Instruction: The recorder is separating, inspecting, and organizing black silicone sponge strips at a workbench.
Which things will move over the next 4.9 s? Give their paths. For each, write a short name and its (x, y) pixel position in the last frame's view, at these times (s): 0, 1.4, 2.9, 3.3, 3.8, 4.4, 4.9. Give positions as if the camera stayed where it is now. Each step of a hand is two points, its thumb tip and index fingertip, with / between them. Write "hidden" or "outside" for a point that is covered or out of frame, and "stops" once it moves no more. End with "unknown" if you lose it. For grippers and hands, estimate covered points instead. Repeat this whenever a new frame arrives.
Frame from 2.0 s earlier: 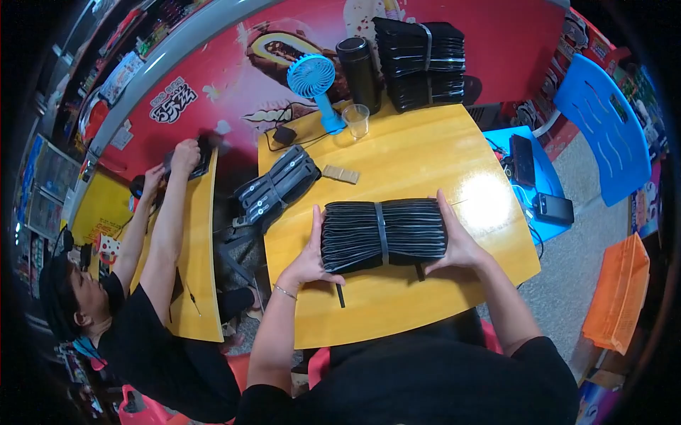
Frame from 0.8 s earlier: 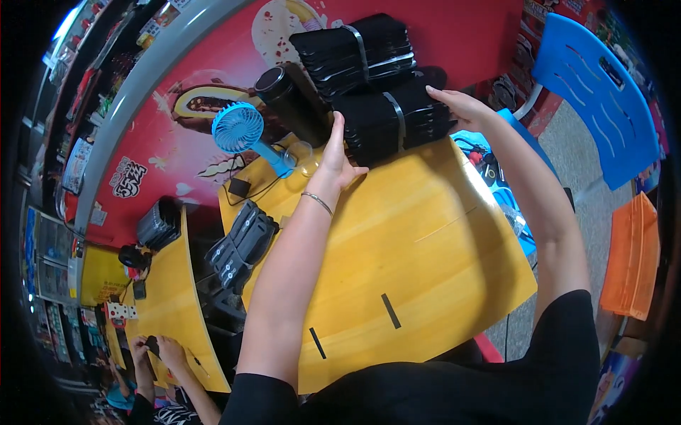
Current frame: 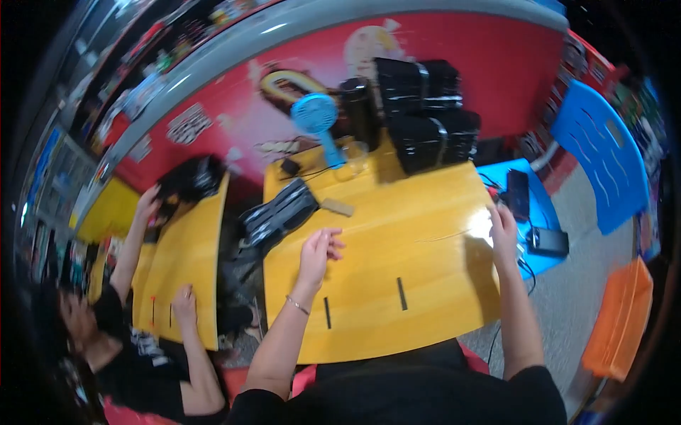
large bundle of black logo strips: (279, 215) (290, 208) (289, 345) (284, 343) (309, 338) stops
gray binding strap: hidden hidden (285, 355) (278, 353) (320, 363) (335, 362) (334, 365)
left hand: (327, 227)/(339, 227) (294, 239)/(285, 187) (268, 364)/(319, 314) (256, 364)/(306, 312) (315, 378)/(342, 330) (334, 381)/(347, 332) (335, 381)/(346, 337)
right hand: (495, 207)/(490, 208) (473, 252)/(476, 258) (474, 249)/(477, 253) (475, 249)/(478, 253) (355, 336)/(355, 328) (360, 334)/(365, 322) (359, 332)/(361, 319)

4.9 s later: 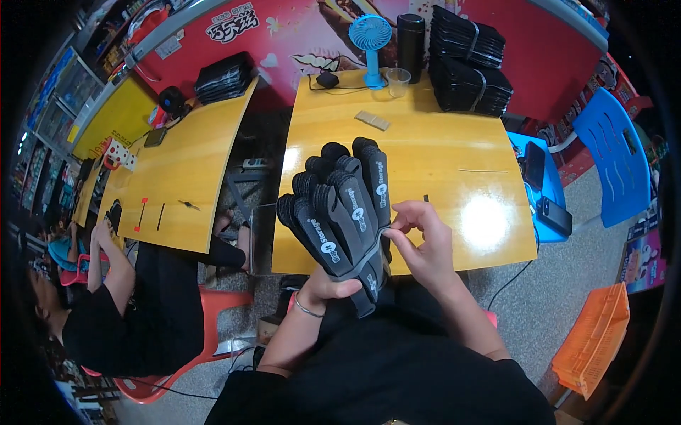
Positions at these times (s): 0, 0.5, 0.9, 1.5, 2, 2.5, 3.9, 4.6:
large bundle of black logo strips: (343, 223) (339, 213) (335, 191) (366, 173) (354, 184) (368, 216) (330, 126) (329, 151)
gray binding strap: (367, 255) (362, 234) (363, 215) (379, 220) (355, 234) (388, 182) (463, 118) (466, 107)
left hand: (359, 282)/(375, 234) (361, 244)/(352, 209) (362, 228)/(332, 180) (361, 220)/(324, 154) (341, 194)/(336, 154) (352, 213)/(358, 185) (320, 141)/(325, 110) (416, 141)/(407, 109)
right hand: (392, 227)/(401, 207) (395, 229)/(398, 209) (388, 235)/(395, 214) (387, 226)/(399, 238) (371, 251)/(386, 264) (434, 140)/(434, 172) (465, 132)/(469, 128) (464, 102)/(464, 107)

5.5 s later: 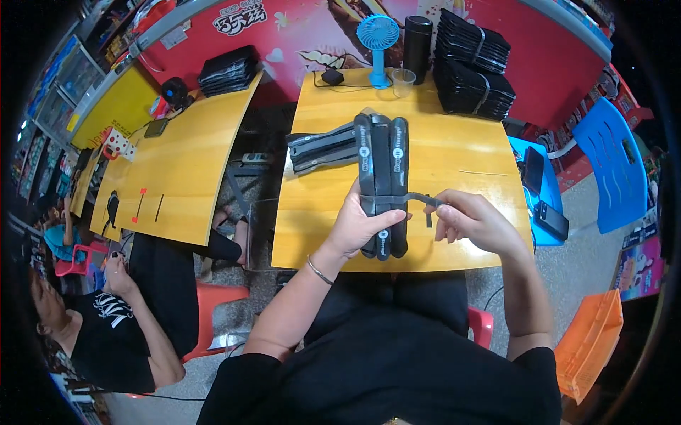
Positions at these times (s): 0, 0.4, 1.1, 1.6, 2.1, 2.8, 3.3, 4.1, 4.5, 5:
small bundle of black logo strips: (383, 187) (391, 171) (212, 151) (146, 202) (252, 151) (336, 121) stops
gray binding strap: (408, 198) (400, 206) (394, 232) (267, 217) hidden hidden hidden (286, 241) stops
left hand: (405, 211)/(393, 177) (382, 192)/(377, 158) (254, 172)/(239, 151) (183, 216)/(175, 201) (268, 170)/(254, 147) (331, 126)/(333, 111) (266, 218)/(270, 207) (278, 329)/(280, 329) (307, 324)/(307, 322) (316, 325)/(316, 322)
right hand: (441, 206)/(438, 216) (412, 226)/(412, 239) (371, 266)/(355, 269) (239, 214)/(248, 205) (364, 255)/(374, 261) (408, 262)/(413, 264) (397, 394)/(379, 390) outside/(342, 410) outside/(326, 408) (333, 422)/(322, 408)

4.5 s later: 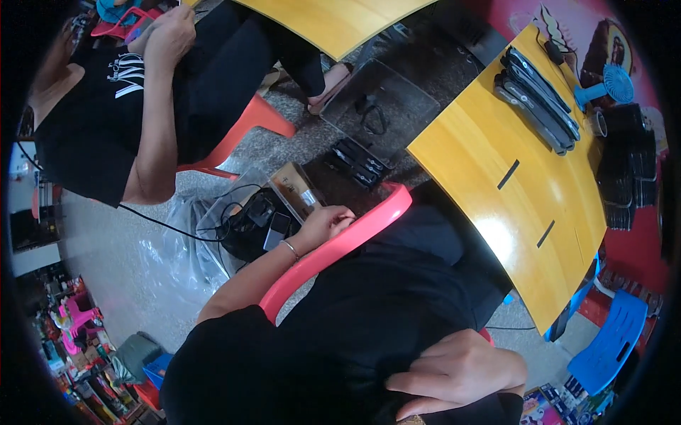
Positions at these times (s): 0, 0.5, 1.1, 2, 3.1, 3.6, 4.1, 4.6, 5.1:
thick bundle of black logo strips: (358, 163) (358, 163) (358, 163) (346, 171) (497, 147) (541, 199) (552, 200) (525, 197) (518, 196)
long gray binding strap: hidden hidden hidden hidden (498, 186) (527, 232) (531, 191) (519, 189) (513, 190)
left hand: (354, 219)/(354, 216) (361, 225)/(358, 220) (360, 188)/(361, 189) (350, 167)/(355, 175) (473, 175)/(468, 125) (521, 264)/(532, 215) (515, 206)/(566, 151) (477, 197)/(531, 161) (474, 188)/(525, 160)
right hand: (401, 412)/(397, 383) (405, 407)/(394, 382) (507, 255)/(504, 261) (503, 237)/(501, 242) (521, 226)/(548, 186) (551, 228)/(550, 202) (583, 251)/(585, 239) (528, 218)/(535, 208) (518, 225)/(521, 216)

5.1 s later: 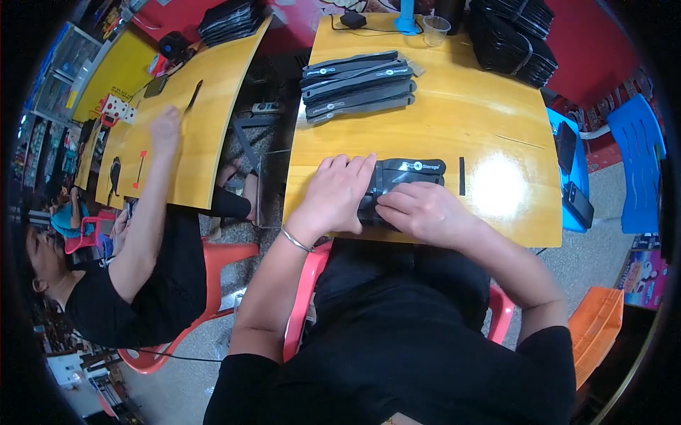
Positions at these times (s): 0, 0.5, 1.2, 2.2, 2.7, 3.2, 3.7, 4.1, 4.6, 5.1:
thick bundle of black logo strips: (385, 189) (383, 191) (385, 189) (387, 201) (380, 190) (335, 167) (311, 176) (301, 171) (344, 148) (385, 163)
long gray binding strap: (378, 189) (375, 194) (374, 196) (379, 187) (342, 205) (336, 205) (325, 223) (329, 212) (372, 167) (373, 188)
left hand: (356, 213)/(372, 153) (361, 215)/(377, 157) (366, 216)/(377, 159) (366, 216)/(375, 164) (356, 224)/(354, 154) (322, 221)/(339, 161) (286, 224)/(317, 159) (276, 219)/(310, 157) (335, 188)/(329, 140) (367, 194)/(361, 129)
right hand: (401, 214)/(396, 205) (395, 212)/(387, 206) (387, 210)/(382, 204) (392, 137)/(387, 149) (429, 123)/(421, 125) (377, 186)/(376, 148) (369, 191)/(361, 160) (378, 192)/(378, 180) (384, 185)/(385, 198) (393, 202)/(391, 223)

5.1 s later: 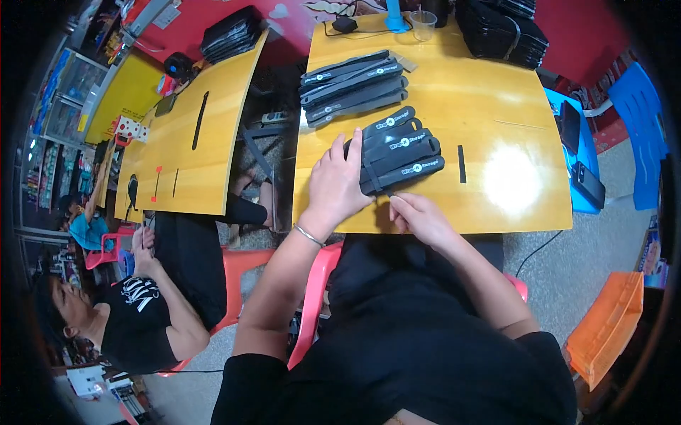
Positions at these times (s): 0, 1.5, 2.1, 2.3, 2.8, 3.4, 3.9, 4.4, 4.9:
thick bundle of black logo strips: (385, 157) (395, 157) (396, 148) (394, 147) (393, 150) (393, 161) stops
long gray binding strap: (376, 183) (397, 197) (412, 211) (411, 225) (424, 212) (281, 215) (211, 216) (284, 206) hidden
left hand: (371, 189)/(359, 127) (377, 184)/(373, 138) (379, 177)/(375, 137) (378, 177)/(373, 138) (380, 176)/(371, 143) (379, 184)/(342, 115) (222, 213)/(232, 195) (277, 202)/(284, 208) (269, 171)/(274, 168)
right hand: (396, 195)/(395, 216) (409, 205)/(411, 226) (433, 241)/(434, 259) (440, 284)/(443, 301) (487, 213)/(477, 250) outside/(344, 0) (207, 181)/(239, 197) (380, 161)/(381, 167) (488, 156)/(488, 142)

